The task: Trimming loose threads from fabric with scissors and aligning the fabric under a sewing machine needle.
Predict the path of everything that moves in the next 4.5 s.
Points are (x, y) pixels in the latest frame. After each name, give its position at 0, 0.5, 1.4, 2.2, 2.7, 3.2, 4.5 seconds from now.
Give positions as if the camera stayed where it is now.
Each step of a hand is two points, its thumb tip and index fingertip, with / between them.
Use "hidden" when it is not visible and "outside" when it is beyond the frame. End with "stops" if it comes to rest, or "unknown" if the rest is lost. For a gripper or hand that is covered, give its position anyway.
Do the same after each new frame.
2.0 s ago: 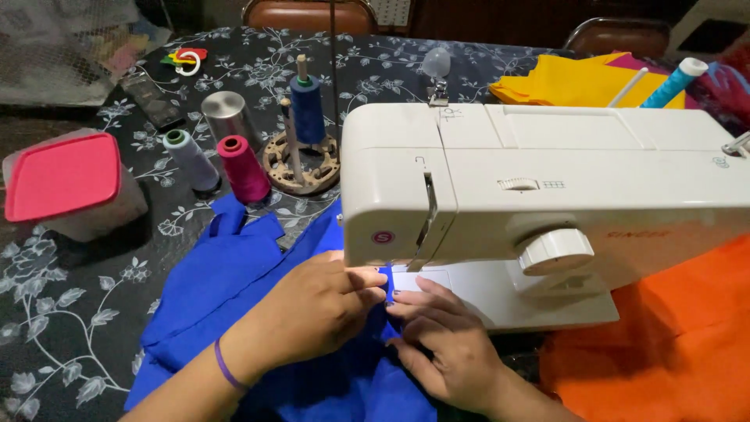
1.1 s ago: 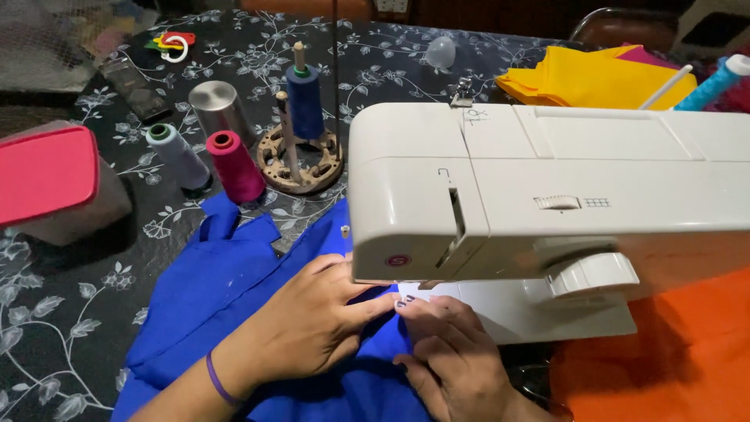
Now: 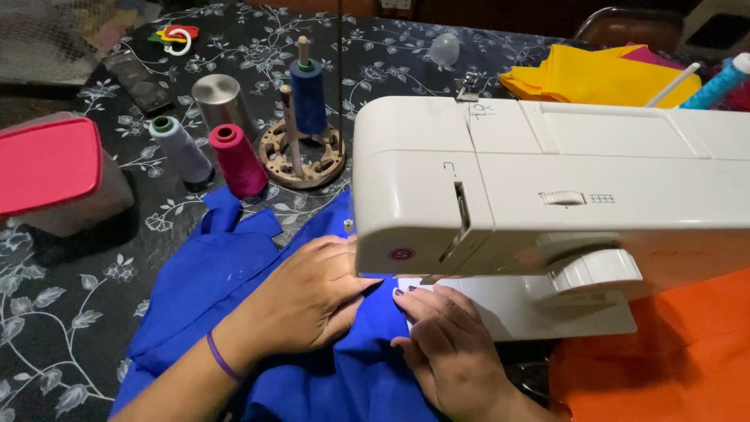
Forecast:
left hand: (373, 302)/(390, 284) (364, 291)/(354, 285) (359, 318)/(380, 317) (361, 316)/(378, 316) (360, 314)/(378, 312) (357, 306)/(376, 305) (343, 295)/(383, 279)
right hand: (398, 342)/(408, 327) (395, 336)/(403, 315) (396, 349)/(417, 343) (398, 347)/(413, 343) (397, 344)/(406, 333) (397, 341)/(417, 339) (395, 339)/(412, 331)

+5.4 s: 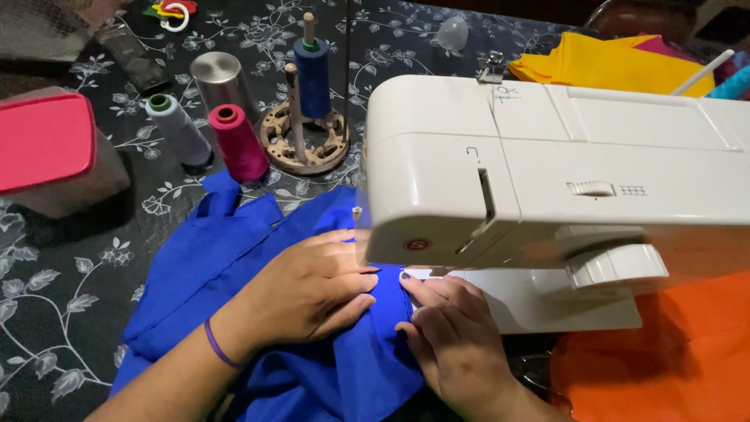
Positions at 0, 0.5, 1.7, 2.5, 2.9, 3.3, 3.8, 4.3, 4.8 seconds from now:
royal blue fabric: (270, 302) (269, 303) (269, 297) (270, 308) (263, 319) (259, 326) (260, 323) (268, 313) (266, 318)
left hand: (372, 300)/(381, 285) (371, 294)/(373, 280) (395, 389)/(404, 303) (386, 401)/(411, 317) (385, 408)/(409, 325) outside/(407, 328) (411, 405)/(403, 383) (405, 395)/(404, 391) (409, 395)/(409, 391)
right hand: (400, 328)/(419, 325) (399, 327)/(419, 323) (401, 349)/(417, 356) (415, 408)/(438, 340) (421, 367)/(427, 356) (397, 394)/(406, 382) (410, 399)/(411, 386) (420, 368)/(438, 349) (425, 384)/(420, 376)

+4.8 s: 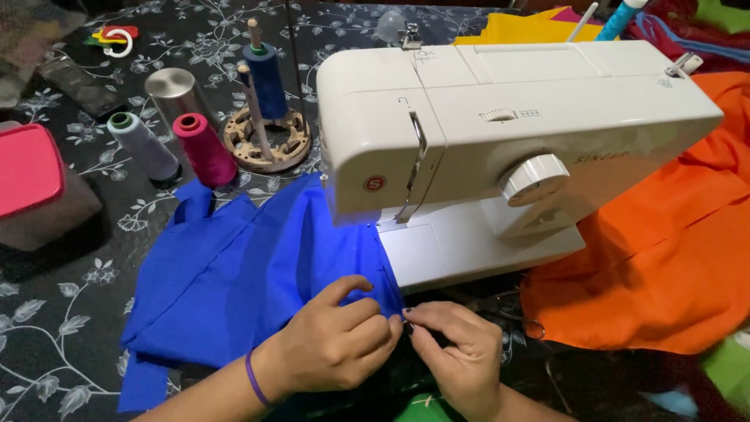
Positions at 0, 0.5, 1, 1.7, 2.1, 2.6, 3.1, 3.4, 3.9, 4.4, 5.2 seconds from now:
royal blue fabric: (260, 288) (263, 288) (261, 287) (262, 286) (262, 284) (264, 281) (262, 278) (261, 275) (258, 271) (256, 271) (252, 275)
left hand: (396, 324)/(396, 323) (395, 335)/(378, 347) (389, 341)/(368, 348) (382, 318)/(363, 331) (380, 330)/(355, 326) (361, 271)/(364, 236) (358, 266)/(371, 234) (358, 259)/(366, 233) (372, 283)/(379, 253) (369, 277)/(376, 247) (361, 268)/(373, 241)
right hand: (412, 323)/(406, 316) (413, 327)/(406, 320) (399, 329)/(407, 314) (413, 327)/(399, 312) (419, 318)/(396, 312) (406, 322)/(398, 312) (406, 316)/(398, 305) (408, 303)/(391, 297) (415, 298)/(392, 290) (411, 293)/(389, 283) (389, 288)/(382, 268)

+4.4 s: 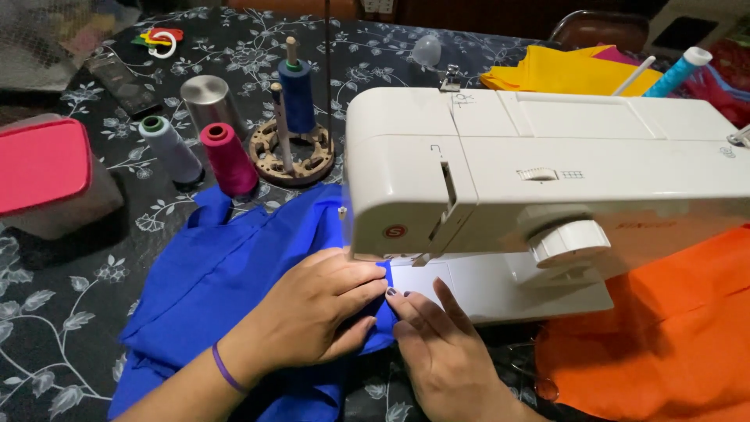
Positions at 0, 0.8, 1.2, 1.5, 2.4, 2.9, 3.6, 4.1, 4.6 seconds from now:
left hand: (375, 319)/(387, 287) (368, 308)/(383, 280) (386, 344)/(379, 325) (369, 325)/(372, 324) (367, 327)/(370, 321) (362, 327)/(373, 311) (361, 318)/(369, 300) (361, 314)/(369, 296) (359, 317)/(370, 286)
right hand: (418, 342)/(395, 325) (395, 331)/(390, 308) (390, 329)/(387, 304) (398, 324)/(393, 308) (388, 341)/(396, 312) (391, 336)/(396, 303) (380, 338)/(393, 292) (373, 341)/(392, 284) (375, 333)/(392, 278)

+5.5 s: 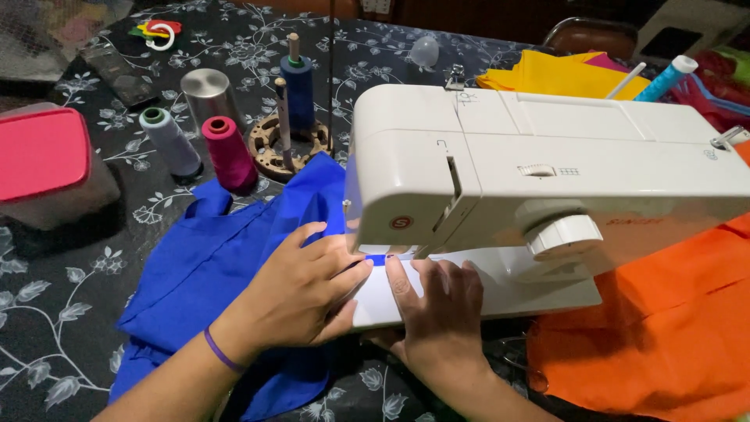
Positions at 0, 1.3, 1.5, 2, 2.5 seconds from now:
right hand: (369, 329)/(394, 259) (410, 335)/(440, 281) (524, 295)/(575, 279) (527, 291)/(547, 276) (525, 290)/(555, 275)

